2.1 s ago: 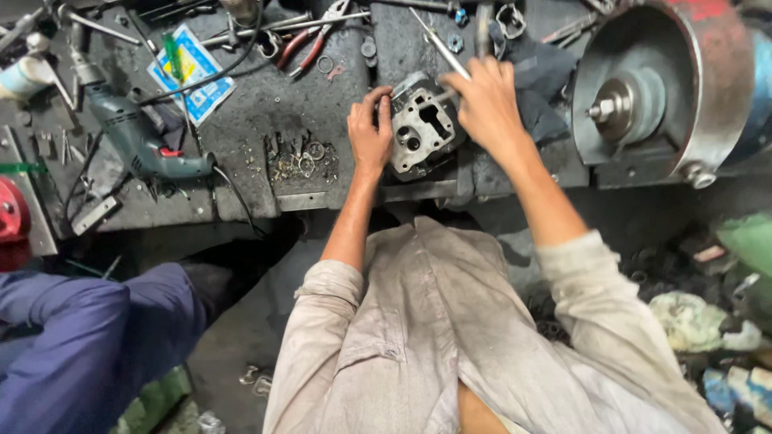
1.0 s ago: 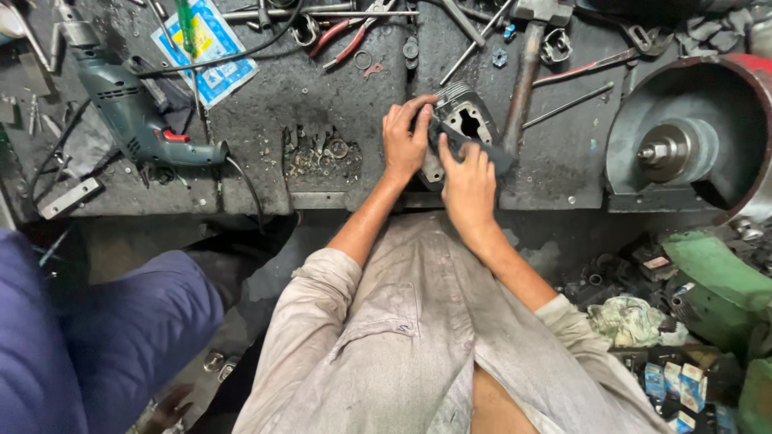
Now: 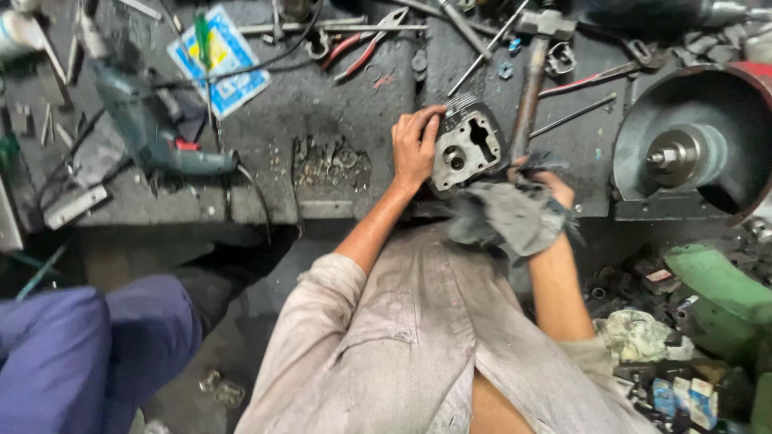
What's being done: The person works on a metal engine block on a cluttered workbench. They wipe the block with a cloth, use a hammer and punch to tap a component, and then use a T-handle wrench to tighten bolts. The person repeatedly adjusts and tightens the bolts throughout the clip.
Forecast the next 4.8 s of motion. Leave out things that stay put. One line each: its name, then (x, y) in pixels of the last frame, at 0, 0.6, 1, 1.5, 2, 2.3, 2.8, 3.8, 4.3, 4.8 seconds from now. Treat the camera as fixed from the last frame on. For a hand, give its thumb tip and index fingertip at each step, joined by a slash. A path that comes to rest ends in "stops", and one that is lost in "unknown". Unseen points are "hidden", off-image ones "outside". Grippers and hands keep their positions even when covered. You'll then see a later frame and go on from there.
metal engine cylinder head: (467, 145) (468, 142) (468, 138) (469, 139) (467, 142) (466, 143) (469, 138) (471, 133) (475, 132) (455, 115)
dark grey cloth: (509, 215) (475, 203) (515, 176) (475, 151) (472, 154) (477, 202) (453, 190) (587, 160) stops
small engine valve: hidden hidden hidden hidden hidden hidden hidden hidden outside (531, 121)
left hand: (437, 118)/(443, 109) (437, 116)/(442, 106) (437, 117)/(444, 108) (438, 117)/(444, 107) (439, 116)/(446, 106) (439, 115)/(445, 106) (437, 115)/(443, 107) (464, 193)/(437, 122) (457, 186)/(444, 113) (423, 158)/(409, 89)
right hand: (514, 162)/(507, 154) (501, 159)/(491, 155) (469, 180)/(457, 145) (482, 182)/(469, 152) (495, 173)/(475, 147) (479, 197)/(474, 183) (476, 172)/(467, 163) (530, 94)/(527, 84) outside (533, 109)/(542, 107)

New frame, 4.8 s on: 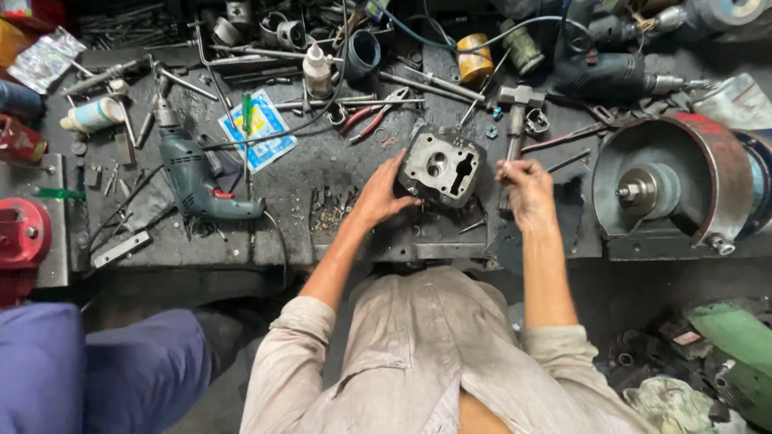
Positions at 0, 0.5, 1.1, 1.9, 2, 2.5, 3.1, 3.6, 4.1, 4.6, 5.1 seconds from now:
metal engine cylinder head: (442, 169) (436, 172) (441, 167) (408, 128) (407, 124) (438, 104) (443, 102) stops
small engine valve: (505, 172) (454, 166) (437, 168) hidden hidden hidden hidden hidden hidden hidden hidden
left hand: (416, 205)/(403, 149) (419, 210)/(400, 163) (416, 204)/(386, 154) (407, 133)/(388, 111) (406, 128)/(388, 107) (432, 146)/(407, 78) (426, 132)/(418, 73) (443, 144)/(420, 72) (444, 140)/(425, 71) (441, 144)/(428, 71) (438, 131)/(429, 75)
right hand: (505, 163)/(513, 161) (451, 165)/(463, 160) (438, 173)/(443, 165) (409, 108)/(408, 105) (409, 101)/(412, 97) (443, 75)/(432, 74) (447, 78)/(433, 79) (448, 79)/(438, 85) (448, 75)/(441, 76) (458, 61)/(447, 49) (446, 50)/(441, 40)

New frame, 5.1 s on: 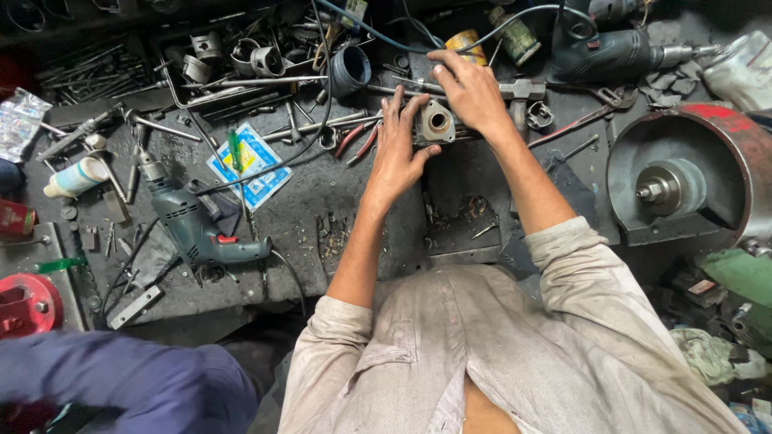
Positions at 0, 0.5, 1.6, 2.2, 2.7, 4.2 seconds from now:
metal engine cylinder head: (444, 121) (442, 120) (444, 120) (445, 120) (443, 125) (425, 171)
left hand: (440, 152)/(423, 97) (437, 153)/(422, 97) (450, 159)/(421, 90) (451, 158)/(422, 93) (445, 160)/(422, 103) (434, 210)/(409, 171)
right hand: (439, 67)/(431, 56) (439, 58)/(434, 62) (432, 63)/(432, 91) (455, 44)/(443, 51) (454, 56)/(452, 51) (442, 126)/(440, 122)

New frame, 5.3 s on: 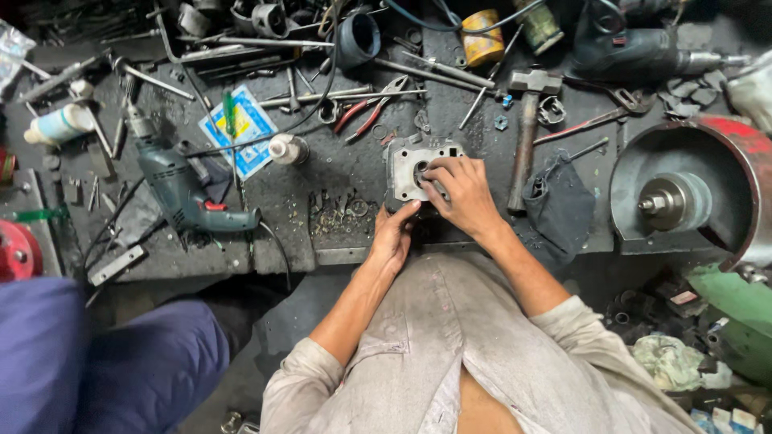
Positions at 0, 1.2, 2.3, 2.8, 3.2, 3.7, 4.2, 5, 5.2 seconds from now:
metal engine cylinder head: (422, 172) (414, 190) stops
dark grey cloth: (558, 207) (558, 207) (558, 207) (558, 207) (580, 218) (598, 227) (466, 331) (454, 346) (455, 336)
steel T-handle tool: (462, 76) (462, 76) (454, 85) (516, 244) (481, 260) (539, 350) (502, 422) outside outside
small engine valve: (423, 175) (532, 171) hidden hidden (514, 155) stops
small steel cutter head: (432, 63) (432, 63) hidden hidden hidden (455, 230) hidden hidden hidden
left hand: (418, 204)/(410, 189) (442, 94)/(438, 72) (379, 169)/(380, 160) (397, 168)/(410, 140) (380, 220)/(427, 206) (463, 288)/(461, 253) (437, 344)/(445, 324) (465, 409)/(452, 394) (453, 366)/(442, 364)
right hand: (427, 188)/(429, 176) (529, 180)/(527, 170) (471, 86)/(483, 82) (473, 211)/(471, 171) (539, 243)/(581, 200) (612, 217)/(638, 205) (465, 340)/(445, 314) (462, 363)/(462, 355) (459, 354)/(459, 348)

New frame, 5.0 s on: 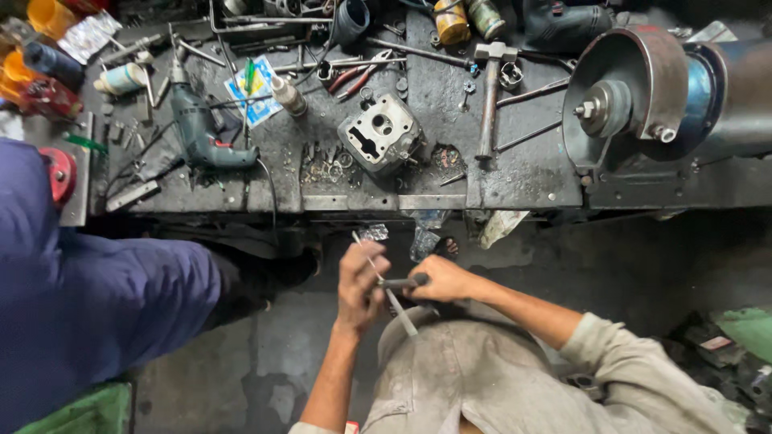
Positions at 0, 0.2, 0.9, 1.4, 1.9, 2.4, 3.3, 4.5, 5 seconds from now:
dark grey cloth: (413, 283) (417, 279) (459, 209) (536, 141) stops
steel T-handle tool: (396, 283) (396, 281) (408, 249) (403, 241) (396, 246) (399, 252) (398, 246) (379, 227) (410, 214)
small steel cutter head: hidden hidden (433, 245) hidden hidden hidden (432, 250) (497, 170) (513, 140)
left hand: (392, 279)/(380, 258) (398, 270)/(388, 269) (377, 228)/(391, 245) (378, 209)/(392, 230) (364, 214)/(374, 228) (370, 222)/(382, 239) (368, 215)/(383, 237) (345, 218)/(370, 228) (379, 203)/(400, 215)
right hand: (416, 295)/(418, 290) (415, 289)/(417, 286) (465, 198)/(467, 187) (426, 223)/(429, 254) (415, 258)/(416, 237) (426, 260)/(423, 248) (428, 257)/(431, 247) (486, 174)/(489, 171) (546, 61)/(557, 45)

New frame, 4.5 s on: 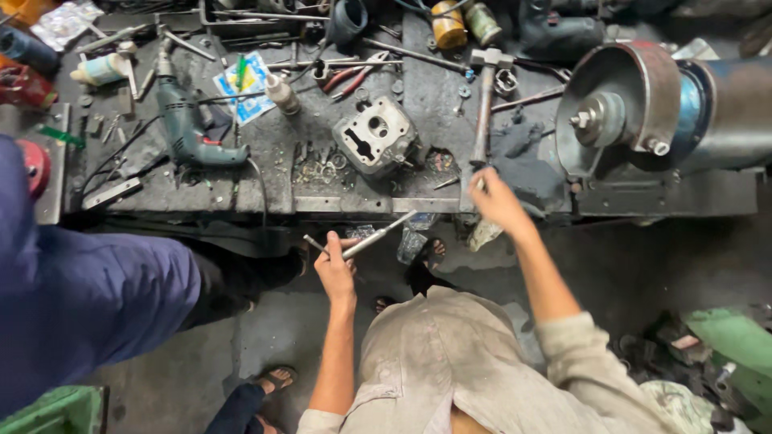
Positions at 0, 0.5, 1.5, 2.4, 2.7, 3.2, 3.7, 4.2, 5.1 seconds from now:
steel T-handle tool: (365, 244) (397, 231) (383, 183) (359, 116) (353, 128) (353, 141) (355, 144) (361, 148) (358, 130)
blue-grey toothed cutter head: (464, 92) (464, 92) (489, 48) (399, 67) (372, 89) (372, 106) (373, 108) (381, 121) (382, 102)
small steel cutter head: (480, 183) (494, 153) (520, 97) stops
left hand: (331, 236)/(356, 245) (365, 220)/(387, 230) (386, 192)/(387, 186) (364, 121)/(366, 105) (358, 134)/(364, 123) (357, 148)/(362, 141) (359, 149)/(364, 144) (359, 149)/(365, 142) (362, 135)/(367, 126)
right hand: (471, 188)/(473, 185) (525, 77)/(534, 62) (491, 77)/(492, 69) (413, 114)/(416, 96) (389, 132)/(388, 112) (386, 145)/(384, 127) (387, 147)/(382, 129) (406, 132)/(397, 158) (414, 121)/(405, 154)

